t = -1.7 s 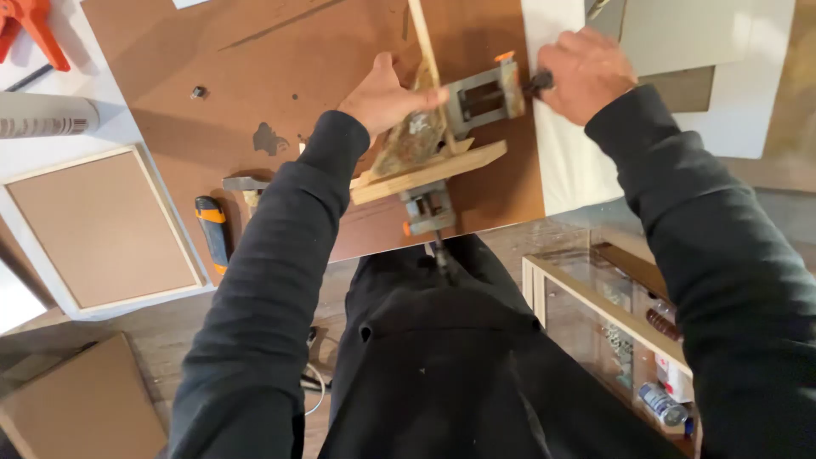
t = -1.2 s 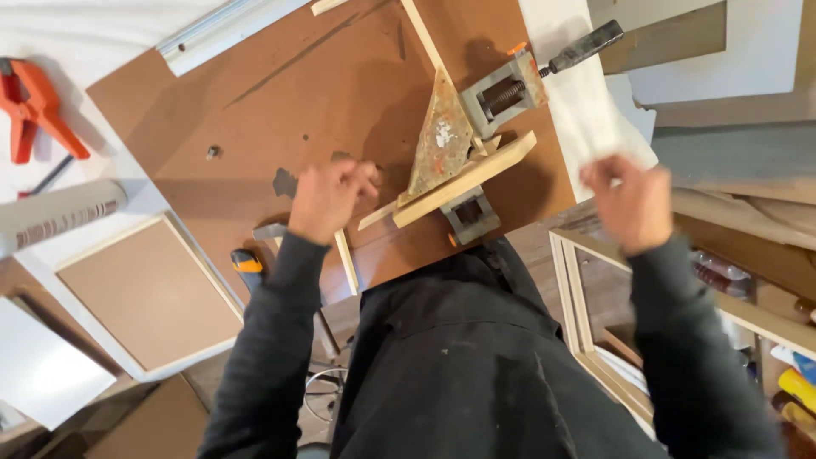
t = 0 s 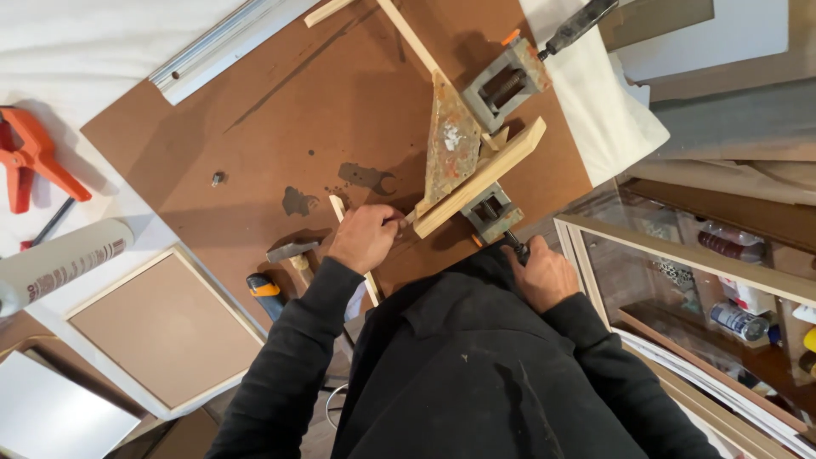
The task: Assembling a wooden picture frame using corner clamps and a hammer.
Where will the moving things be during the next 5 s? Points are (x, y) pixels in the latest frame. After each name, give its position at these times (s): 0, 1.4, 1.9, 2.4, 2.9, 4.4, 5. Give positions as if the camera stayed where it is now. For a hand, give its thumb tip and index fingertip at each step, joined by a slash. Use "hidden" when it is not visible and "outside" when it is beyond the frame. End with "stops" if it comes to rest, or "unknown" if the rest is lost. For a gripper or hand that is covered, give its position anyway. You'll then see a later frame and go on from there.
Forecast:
metal corner clamp: (464, 147) (465, 144) (465, 144) (465, 144) (465, 144) (446, 156) (491, 150)
thick mitred wooden piece: (482, 179) (458, 207) (449, 211) (456, 212) (464, 208) (448, 211) (448, 211)
thin wooden frame strip: (413, 215) (419, 218) (416, 219) (419, 221) (416, 224) (400, 233) (408, 230)
left hand: (393, 223)/(400, 222) (405, 220)/(405, 216) (400, 218)/(399, 211) (402, 218)/(402, 210) (396, 223)/(397, 213) (385, 234)/(384, 228) (393, 230)/(393, 226)
right hand: (506, 250)/(534, 257) (469, 222)/(491, 174) (468, 224)/(484, 180) (482, 224)/(496, 183) (493, 230)/(517, 180) (513, 263)/(527, 252) (537, 168)/(560, 156)

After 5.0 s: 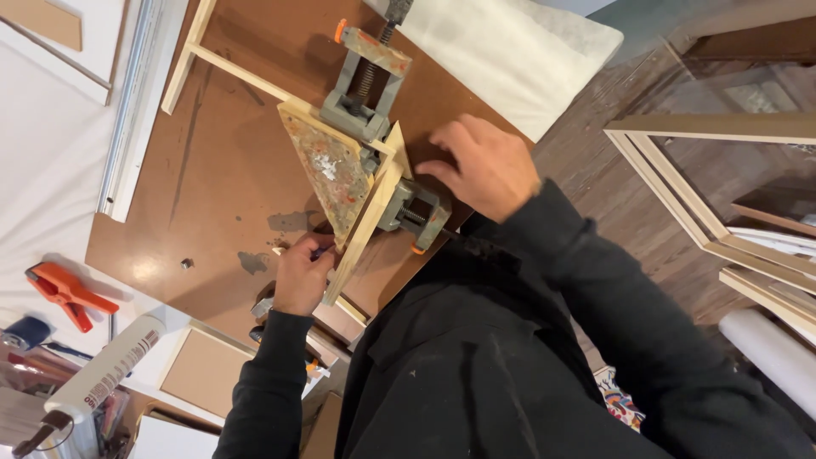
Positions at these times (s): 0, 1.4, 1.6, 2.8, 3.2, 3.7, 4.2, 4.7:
metal corner clamp: (347, 166) (347, 166) (359, 160) (453, 152) (437, 132) (444, 129) (445, 124) (438, 134)
thick mitred wooden piece: (367, 217) (367, 217) (367, 217) (397, 196) (399, 190) (399, 194) (408, 179) (405, 192)
thin wooden frame strip: (340, 249) (343, 251) (343, 251) (372, 193) (375, 193) (383, 187) (385, 180) (380, 191)
thin wooden frame strip: (268, 87) (268, 87) (268, 87) (450, 63) (403, 48) (397, 44) (394, 36) (398, 42)
left hand: (333, 249)/(338, 242) (303, 277)/(302, 277) (429, 295)/(433, 287) (448, 288)/(447, 279) (480, 274)/(472, 271) (485, 280)/(475, 275) (481, 275)/(471, 271) (483, 281)/(479, 273)
right hand: (426, 160)/(450, 136) (446, 62)/(464, 37) (446, 24)/outside (565, 148)/(586, 119) (491, 178)/(515, 163) (454, 183)/(487, 196) (542, 171)/(553, 172) (536, 78)/(558, 71)

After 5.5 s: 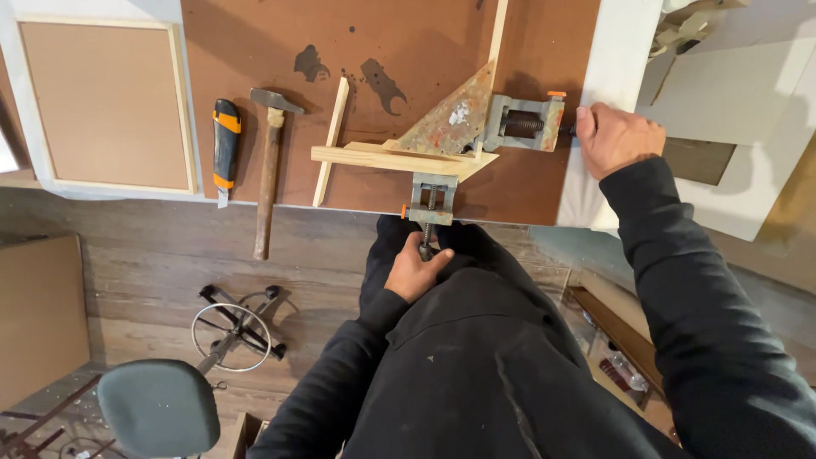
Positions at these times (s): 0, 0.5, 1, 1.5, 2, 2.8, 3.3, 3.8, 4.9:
metal corner clamp: (459, 130) (474, 133) (473, 125) (473, 125) (473, 125) (473, 125) (486, 123) (478, 120) (414, 122)
thick mitred wooden piece: (403, 161) (409, 139) (409, 139) (409, 139) (409, 139) (409, 139) (409, 139) (410, 143) (366, 145)
thin wooden frame strip: (380, 149) (391, 120) (391, 120) (391, 120) (391, 120) (391, 120) (391, 120) (387, 127) (343, 134)
thin wooden frame strip: (496, 45) (522, 32) (522, 32) (522, 32) (522, 32) (522, 32) (522, 32) (495, 17) (447, 46)
thin wooden frame strip: (330, 140) (335, 129) (269, 149) outside outside outside stops
small magnet with nails: outside outside outside outside outside outside outside outside (383, 247)
left hand: (449, 252)/(432, 242) (339, 188)/(314, 186) (263, 216)/(256, 213) outside outside outside outside outside (363, 264)/(360, 250)
right hand: (584, 109)/(591, 123) (613, 133)/(615, 136) (534, 179)/(539, 181) (468, 222)/(473, 226) (439, 222)/(444, 227) (420, 211)/(424, 220) (395, 242)/(406, 229) (396, 259)/(412, 241) (409, 252)/(396, 248)

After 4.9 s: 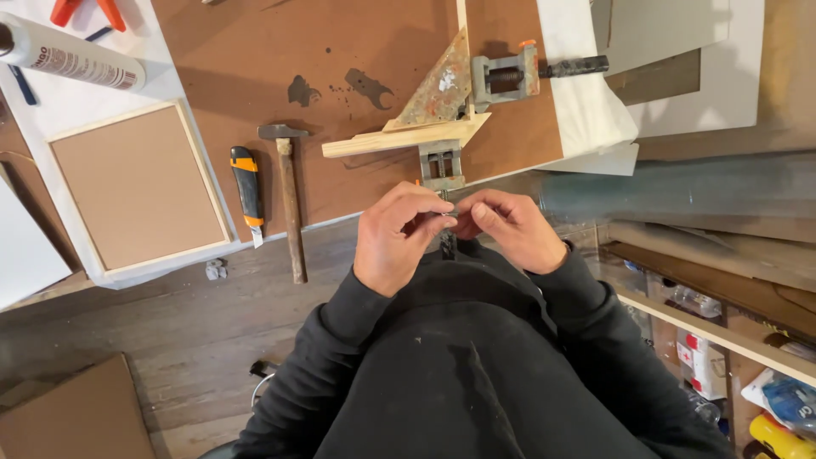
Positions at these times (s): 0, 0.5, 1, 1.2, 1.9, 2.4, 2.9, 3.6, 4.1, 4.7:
left hand: (448, 221)/(444, 207) (435, 224)/(437, 212) (425, 219)/(427, 206) (428, 220)/(428, 207) (431, 224)/(430, 213) (432, 227)/(431, 215) (428, 225)/(430, 215) (432, 228)/(431, 218) (413, 213)/(405, 210) (429, 226)/(432, 207)
right hand: (475, 209)/(459, 214) (458, 216)/(455, 208) (451, 219)/(449, 209) stops

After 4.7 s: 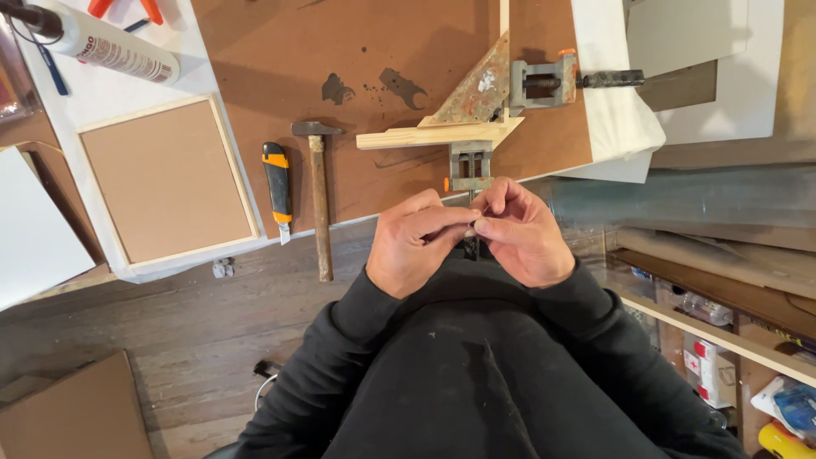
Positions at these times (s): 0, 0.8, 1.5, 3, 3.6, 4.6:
small magnet with nails: (473, 224) (469, 225) (471, 231) (473, 185) (464, 186) (453, 196)
left hand: (469, 232)/(474, 213) (436, 217)/(438, 206) (466, 239)/(468, 225) (375, 144)/(384, 176) (419, 171)/(428, 166) (446, 202)/(449, 190)
right hand: (484, 225)/(499, 210) (482, 226)/(496, 215) (480, 232)/(494, 219) (483, 183)/(492, 179) (475, 187)/(489, 179) (461, 196)/(476, 183)

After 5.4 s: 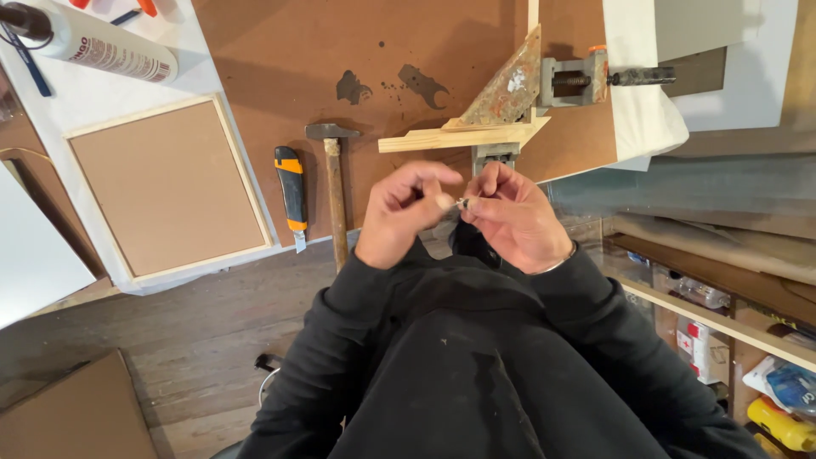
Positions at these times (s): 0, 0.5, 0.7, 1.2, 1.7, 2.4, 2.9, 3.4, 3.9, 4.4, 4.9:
wooden-handled hammer: (337, 198) (337, 198) (337, 198) (337, 198) (337, 198) (337, 198) (337, 198) (337, 198) (359, 200) (531, 192) (615, 207)
small magnet with nails: (463, 203) (466, 207) (464, 206) (464, 206) (458, 208) (410, 194) (330, 89) (217, 2) stops
left hand: (447, 201)/(451, 182) (460, 212)/(461, 199) (460, 214)/(460, 199) (459, 214)/(461, 198) (448, 210)/(442, 204) (242, 54)/(242, 59) (192, 92)/(191, 95) (270, 190)/(267, 189) (276, 186)/(269, 184) (458, 231)/(455, 219) (580, 245)/(584, 233)
right hand: (478, 203)/(488, 190) (475, 208)/(493, 191) (472, 206)/(493, 191) (471, 206)/(491, 191) (463, 207)/(474, 191) (416, 191)/(414, 184) (326, 89)/(326, 88) (331, 212)/(357, 222) (348, 228)/(369, 247) (477, 217)/(468, 219) (576, 240)/(567, 243)

